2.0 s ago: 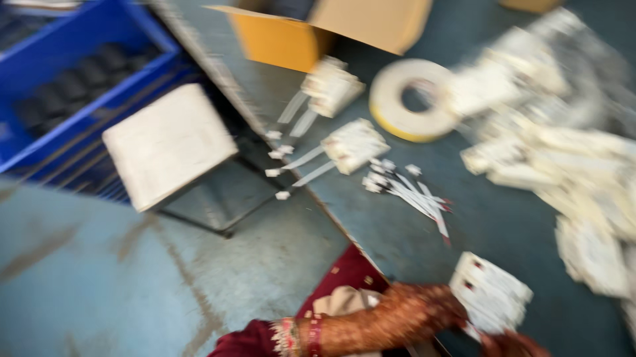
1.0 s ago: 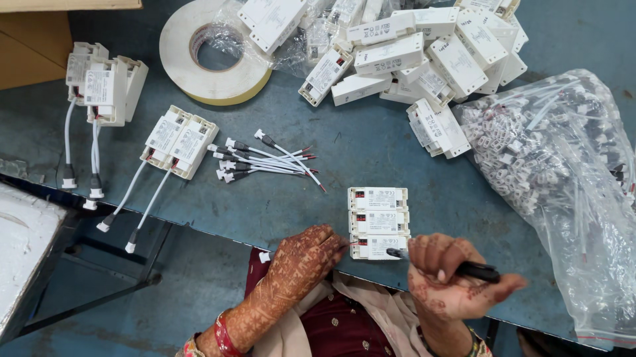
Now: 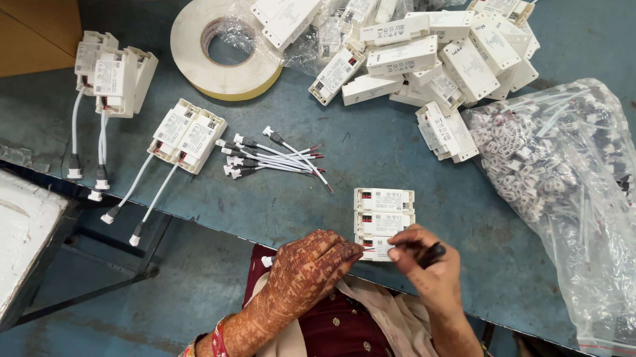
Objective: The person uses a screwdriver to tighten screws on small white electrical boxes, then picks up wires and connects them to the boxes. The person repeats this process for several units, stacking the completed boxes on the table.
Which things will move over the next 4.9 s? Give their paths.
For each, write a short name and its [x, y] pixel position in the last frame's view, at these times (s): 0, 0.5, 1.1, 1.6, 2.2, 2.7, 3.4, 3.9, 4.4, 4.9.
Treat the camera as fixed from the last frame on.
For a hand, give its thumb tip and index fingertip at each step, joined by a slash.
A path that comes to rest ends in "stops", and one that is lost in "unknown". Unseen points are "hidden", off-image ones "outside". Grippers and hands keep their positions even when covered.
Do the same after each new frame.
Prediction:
black pen-like screwdriver: [425, 259] [414, 262] [438, 262] [432, 259] [430, 259] [429, 260] [433, 255] [418, 261] [431, 254] [433, 254]
short white wire with connector: [319, 254] [324, 254] [311, 253] [314, 248] [315, 245] [318, 244] [310, 244] [320, 251] [316, 254] [311, 246]
left hand: [352, 263]/[358, 250] [353, 263]/[358, 250] [342, 254]/[348, 240] [347, 253]/[349, 239] [348, 254]/[352, 240] [349, 254]/[353, 239] [348, 251]/[349, 238] [352, 268]/[361, 251] [348, 255]/[350, 244] [342, 249]/[345, 239]
right hand: [398, 251]/[397, 247] [380, 254]/[382, 251] [448, 253]/[416, 245] [473, 261]/[414, 246] [480, 267]/[416, 250] [506, 281]/[420, 275] [427, 250]/[405, 253] [383, 253]/[380, 248] [404, 243]/[400, 239] [405, 244]/[400, 237]

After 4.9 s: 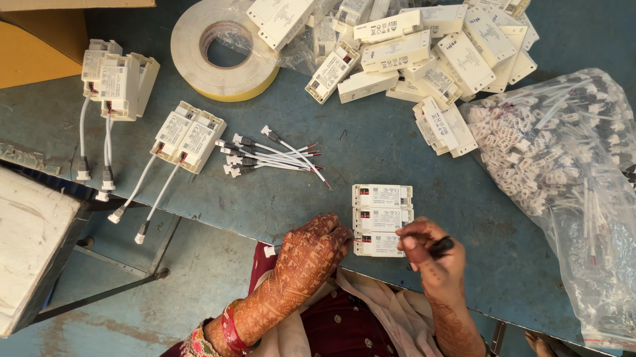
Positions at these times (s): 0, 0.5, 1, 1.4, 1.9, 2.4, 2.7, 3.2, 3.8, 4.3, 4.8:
black pen-like screwdriver: [434, 250] [413, 236] [412, 237] [409, 237] [445, 256] [409, 249] [400, 251] [401, 255] [402, 259] [403, 262] [411, 259]
short white wire with connector: [313, 244] [315, 243] [315, 242] [314, 241] [314, 241] [318, 241] [320, 240] [323, 244] [327, 255] [318, 259] [313, 252]
left hand: [344, 246]/[346, 236] [346, 243]/[347, 234] [344, 245]/[346, 234] [344, 244]/[345, 236] [347, 244]/[347, 232] [355, 244]/[352, 235] [356, 244]/[352, 237] [361, 247]/[356, 240] [359, 250]/[359, 242] [359, 250]/[350, 246] [350, 251]/[349, 243]
right hand: [406, 241]/[401, 234] [395, 236]/[388, 230] [391, 241]/[389, 236] [386, 241]/[387, 235] [487, 260]/[435, 272] [472, 252]/[420, 267] [449, 259]/[407, 268] [448, 265]/[410, 272] [447, 270]/[410, 275] [445, 268]/[413, 279] [468, 267]/[421, 274]

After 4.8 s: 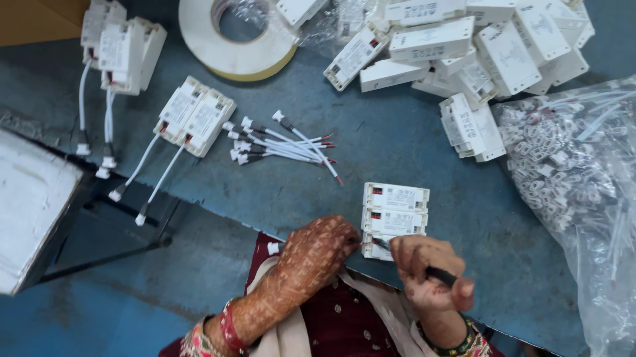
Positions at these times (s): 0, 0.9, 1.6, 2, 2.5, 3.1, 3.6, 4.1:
black pen-like screwdriver: [417, 264] [429, 259] [421, 264] [421, 266] [426, 271] [437, 277] [436, 286] [447, 249]
short white wire with connector: [316, 244] [331, 234] [334, 238] [335, 243] [335, 247] [335, 251] [332, 251] [334, 243]
left hand: [354, 247]/[354, 239] [370, 242]/[367, 235] [375, 237]/[372, 231] [375, 243]/[372, 236] [375, 249]/[376, 242] [374, 250]/[375, 243] [372, 254]/[377, 244] [372, 235]/[376, 221]
right hand: [477, 281]/[425, 279] [493, 276]/[439, 274] [474, 285]/[429, 277] [476, 289]/[430, 280] [489, 297]/[433, 286] [506, 301]/[447, 295] [492, 309]/[443, 295] [526, 256]/[460, 265]

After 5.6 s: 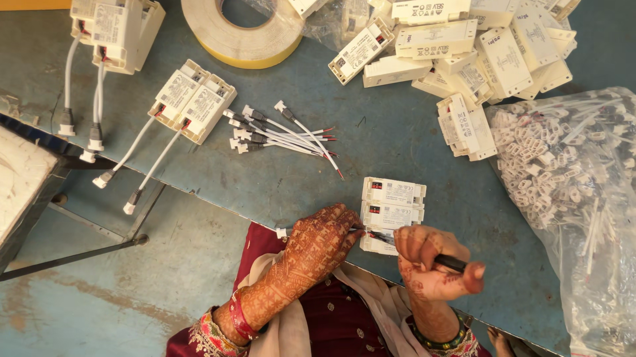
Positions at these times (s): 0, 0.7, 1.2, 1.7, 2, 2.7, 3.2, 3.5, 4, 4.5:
black pen-like screwdriver: [421, 253] [416, 272] [407, 265] [443, 249] [422, 246] [448, 261] [413, 276] [411, 277] [394, 280] [393, 275]
short white wire with connector: [322, 231] [332, 241] [329, 238] [324, 226] [324, 226] [331, 237] [350, 260] [348, 261] [342, 264] [329, 261]
left hand: [358, 235]/[356, 227] [366, 252]/[366, 236] [363, 241]/[361, 229] [360, 230]/[357, 219] [361, 231]/[356, 221] [363, 242]/[360, 233] [369, 269]/[370, 256] [365, 270]/[370, 259] [364, 267]/[365, 262] [350, 262]/[353, 252]
right hand: [487, 268]/[427, 270] [476, 298]/[422, 289] [463, 298]/[412, 279] [515, 266]/[445, 267] [491, 260]/[430, 262] [471, 268]/[432, 265] [386, 263]/[386, 257] [385, 263]/[384, 259] [385, 260]/[380, 259] [365, 262]/[365, 252]

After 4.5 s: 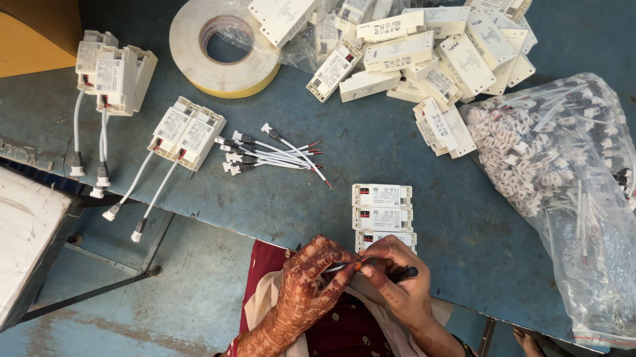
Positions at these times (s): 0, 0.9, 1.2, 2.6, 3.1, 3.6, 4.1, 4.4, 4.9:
black pen-like screwdriver: [396, 277] [405, 270] [408, 271] [398, 256] [414, 238] [411, 237] [403, 245] stops
short white wire with connector: [331, 270] [328, 266] [330, 271] [330, 220] [332, 240] [324, 248] stops
left hand: [351, 268]/[352, 258] [360, 271]/[357, 261] [361, 275]/[361, 267] [354, 210]/[353, 209] [358, 234]/[359, 227] [355, 244]/[357, 234] [354, 243]/[358, 236] [359, 242]/[360, 236] [360, 245]/[361, 238]
right hand: [367, 267]/[366, 257] [375, 263]/[374, 261] [378, 264]/[378, 266] [408, 282]/[405, 251] [422, 246]/[433, 229] [418, 243]/[448, 222] [399, 247]/[426, 242] [400, 246]/[430, 248] [404, 244]/[436, 249]

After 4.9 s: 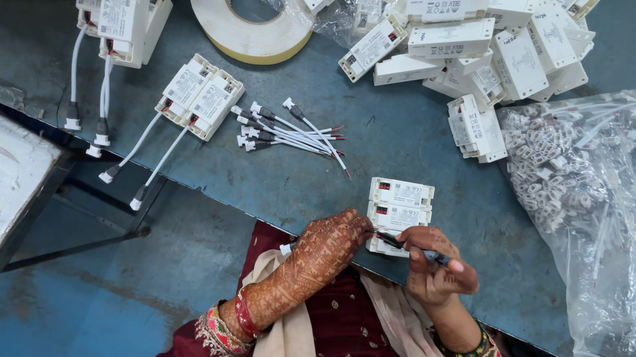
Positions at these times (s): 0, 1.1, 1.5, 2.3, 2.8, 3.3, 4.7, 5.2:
black pen-like screwdriver: [414, 249] [422, 246] [420, 247] [419, 244] [421, 247] [417, 245] [437, 253] [451, 251]
left hand: [363, 237]/[366, 231] [371, 238]/[365, 234] [373, 237]/[367, 231] [371, 236]/[367, 226] [370, 235]/[368, 222] [366, 232]/[368, 214] [367, 238]/[363, 232] [372, 239]/[369, 231]
right hand: [413, 244]/[449, 256] [423, 247]/[459, 254] [422, 248]/[455, 255] [417, 240]/[452, 254] [418, 244]/[452, 255] [414, 242]/[443, 250] [410, 246]/[420, 236] [432, 247]/[498, 250]

